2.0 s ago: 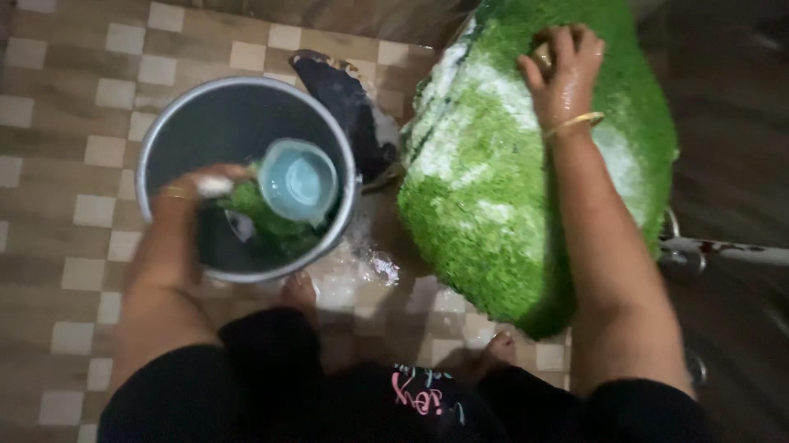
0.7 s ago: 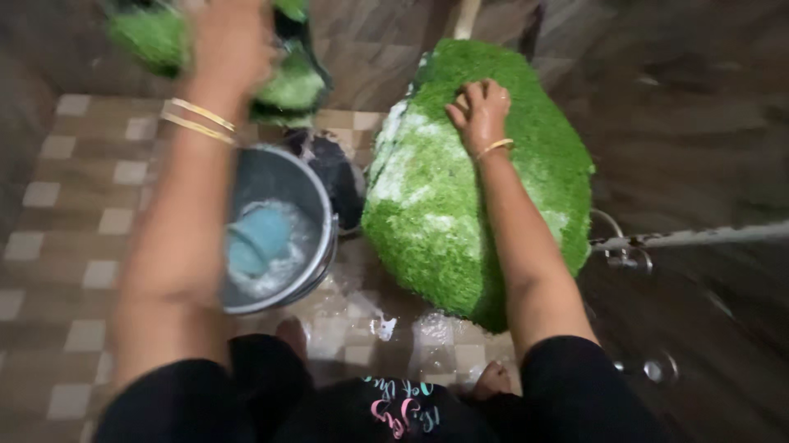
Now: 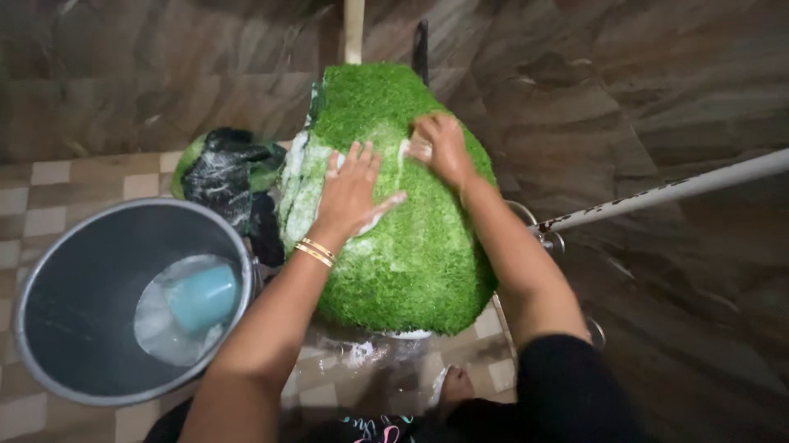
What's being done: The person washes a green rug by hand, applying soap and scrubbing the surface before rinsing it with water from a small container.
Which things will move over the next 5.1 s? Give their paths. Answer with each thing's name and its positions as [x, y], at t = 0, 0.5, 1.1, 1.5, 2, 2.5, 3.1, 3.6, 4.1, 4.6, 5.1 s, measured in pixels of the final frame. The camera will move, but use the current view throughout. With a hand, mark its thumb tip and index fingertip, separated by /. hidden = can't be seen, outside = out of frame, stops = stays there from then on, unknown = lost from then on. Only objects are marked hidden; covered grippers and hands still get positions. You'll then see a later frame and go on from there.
small tan soap bar: [419, 145] [433, 258] [429, 270] [419, 223] [398, 89] [364, 86] [449, 106] [472, 175] [472, 232] [474, 212] [471, 199]
left hand: [399, 193]/[375, 152] [403, 192]/[404, 161] [405, 206]/[423, 180] [383, 205]/[344, 167] [394, 203]/[346, 158] [400, 206]/[354, 158] [401, 204]/[360, 156] [396, 205]/[382, 178] [389, 201]/[386, 179] stops
right hand: [409, 152]/[414, 130] [420, 277]/[423, 246] [414, 279]/[420, 252] [408, 235]/[413, 219] [382, 101]/[388, 76] [349, 100]/[353, 72] [430, 109]/[443, 89] [453, 185]/[466, 162] [446, 236]/[468, 211] [449, 218]/[464, 202] [453, 204]/[472, 183]

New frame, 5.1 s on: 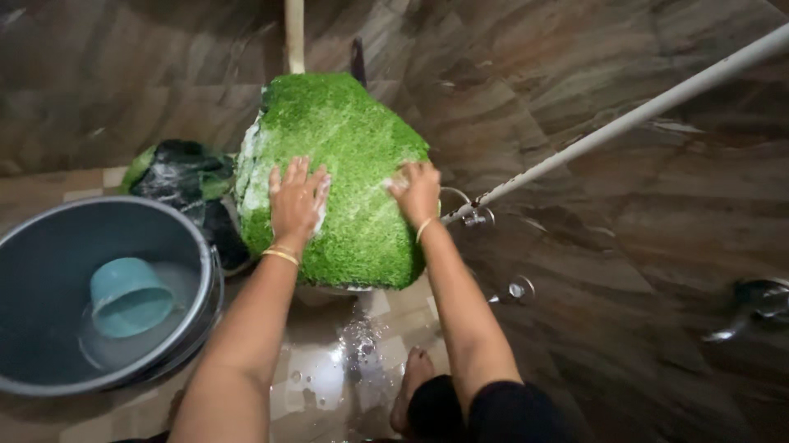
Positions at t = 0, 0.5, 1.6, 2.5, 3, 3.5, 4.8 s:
small tan soap bar: [402, 182] [354, 241] [336, 240] [388, 195] [384, 201] [387, 199] [338, 212]
left hand: [327, 185]/[323, 172] [332, 186]/[325, 171] [325, 186]/[323, 170] [374, 206]/[366, 179] [349, 167]/[320, 140] [310, 173]/[307, 144] [171, 318]/[179, 301]
right hand: [388, 188]/[401, 168] [341, 252]/[350, 229] [327, 241]/[336, 217] [379, 200]/[390, 179] [379, 211]/[387, 185] [387, 209]/[391, 184] [328, 221]/[331, 196]

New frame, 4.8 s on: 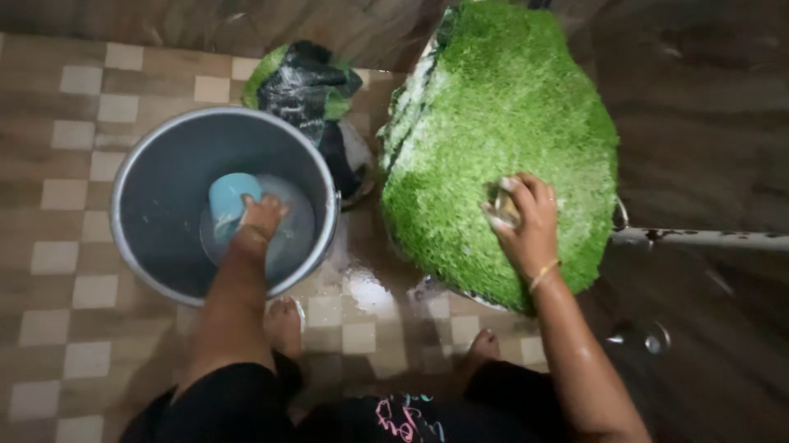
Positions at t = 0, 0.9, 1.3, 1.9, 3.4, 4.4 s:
light blue plastic mug: [235, 203] [275, 210] [295, 105] [473, 98] [271, 209] [271, 209]
small tan soap bar: [505, 204] [508, 197] [499, 180] [467, 202] [532, 149] [497, 174]
left hand: [271, 223]/[280, 208] [264, 202]/[263, 202] [258, 104]/[257, 87] [501, 117]/[526, 106] [477, 173]/[468, 135] [489, 184]/[459, 119]
right hand: [487, 209]/[504, 184] [486, 202]/[505, 176] [469, 193]/[491, 165] [449, 205]/[462, 183] [514, 136]/[537, 122] [488, 191]/[483, 171]

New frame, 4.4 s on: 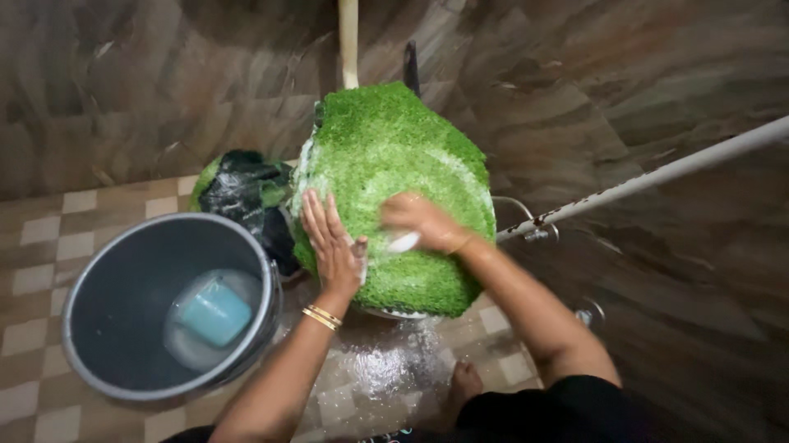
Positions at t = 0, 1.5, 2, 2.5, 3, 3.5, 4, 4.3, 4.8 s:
large green grass rug: [392, 203] [392, 203] [392, 203] [392, 203] [392, 203] [397, 204] [409, 224] [396, 221] [396, 221]
small tan soap bar: [396, 225] [480, 168] [463, 247] [458, 286] [472, 283] [502, 287] [522, 260] [433, 261] [382, 186]
left hand: [367, 237]/[326, 192] [421, 252]/[425, 220] [455, 244]/[457, 216] [464, 244]/[459, 212] [473, 259]/[462, 223] [421, 270]/[444, 247] [458, 338]/[453, 310] [399, 214]/[395, 180] [355, 217]/[354, 191]
right hand: [395, 242]/[382, 227] [462, 175]/[479, 155] [449, 241]/[467, 230] [445, 281]/[461, 269] [473, 293]/[476, 267] [482, 296]/[489, 278] [501, 258]/[517, 243] [421, 273]/[425, 248] [371, 193]/[370, 169]

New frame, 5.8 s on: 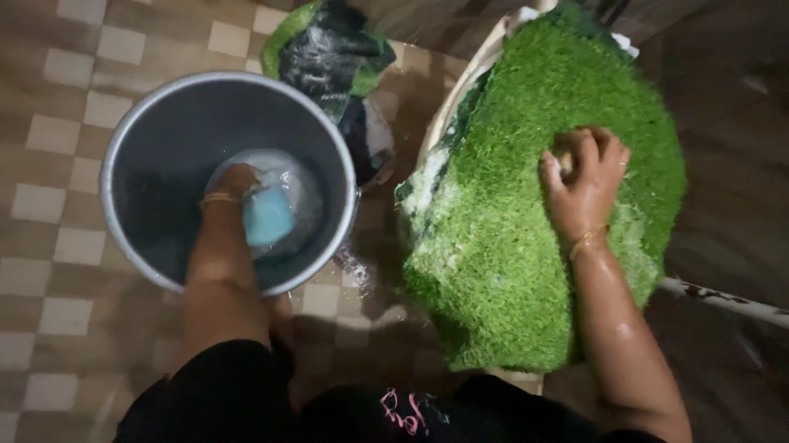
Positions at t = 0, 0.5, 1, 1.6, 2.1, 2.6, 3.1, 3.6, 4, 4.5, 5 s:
light blue plastic mug: [264, 215] [296, 144] [670, 34] [320, 239] stops
small tan soap bar: [566, 160] [558, 153] [580, 135] [574, 144] [632, 110] [610, 93] [595, 155] [627, 162] [655, 139] [608, 213] [558, 197]
left hand: [267, 188]/[263, 173] [313, 151]/[321, 142] [628, 113]/[611, 101] [516, 145]/[522, 102] [540, 165]/[542, 114] [536, 166]/[529, 108] [516, 164]/[531, 107] [531, 168]/[569, 139] [562, 217]/[590, 168] [548, 188]/[581, 149] [573, 175]/[588, 119]
right hand: [545, 161]/[561, 144] [552, 148]/[567, 126] [548, 137]/[595, 116] [561, 137]/[585, 122] [622, 96]/[657, 86] [602, 82]/[631, 68] [600, 140]/[596, 152] [611, 161]/[642, 139] [627, 137]/[657, 120] [583, 218]/[612, 198] [544, 206]/[576, 171]

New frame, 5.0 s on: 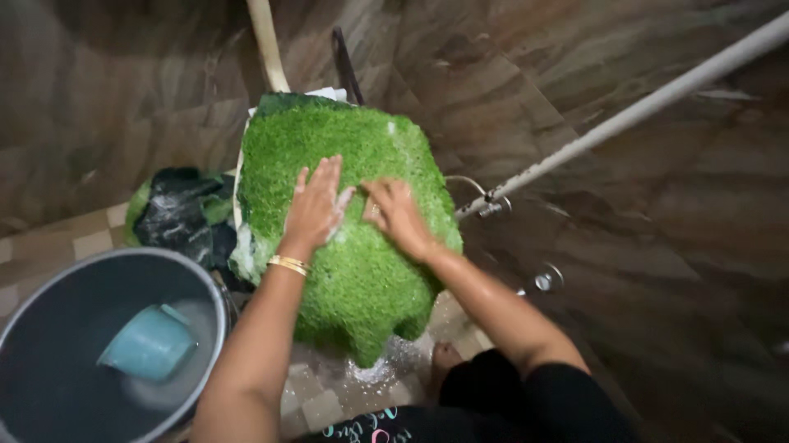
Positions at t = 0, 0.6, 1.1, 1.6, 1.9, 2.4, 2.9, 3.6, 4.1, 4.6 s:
small tan soap bar: [374, 209] [373, 207] [394, 208] [376, 221] [296, 141] [323, 199] [402, 166] [317, 178] [354, 251] [213, 250]
left hand: [353, 191]/[336, 155] [381, 216]/[380, 204] [404, 219]/[405, 203] [384, 233]/[383, 214] [328, 149]/[302, 123] [345, 213]/[333, 188] [417, 184]/[412, 160] [336, 185]/[322, 165] [374, 256]/[368, 227] [209, 224]/[201, 220]
right hand: [371, 221]/[368, 187] [417, 243]/[403, 208] [420, 250]/[416, 203] [420, 251]/[417, 205] [420, 250]/[409, 207] [422, 250]/[411, 205] [422, 248]/[419, 203] [423, 244]/[413, 205] [420, 242]/[407, 213] [423, 238]/[409, 213]

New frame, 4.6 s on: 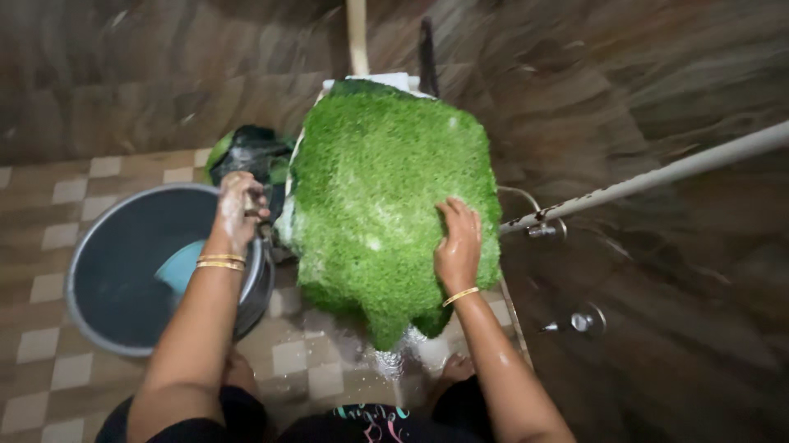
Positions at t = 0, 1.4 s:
left hand: [252, 180]/[247, 174] [403, 246]/[414, 215]
right hand: [451, 233]/[441, 205] [431, 230]/[432, 212]

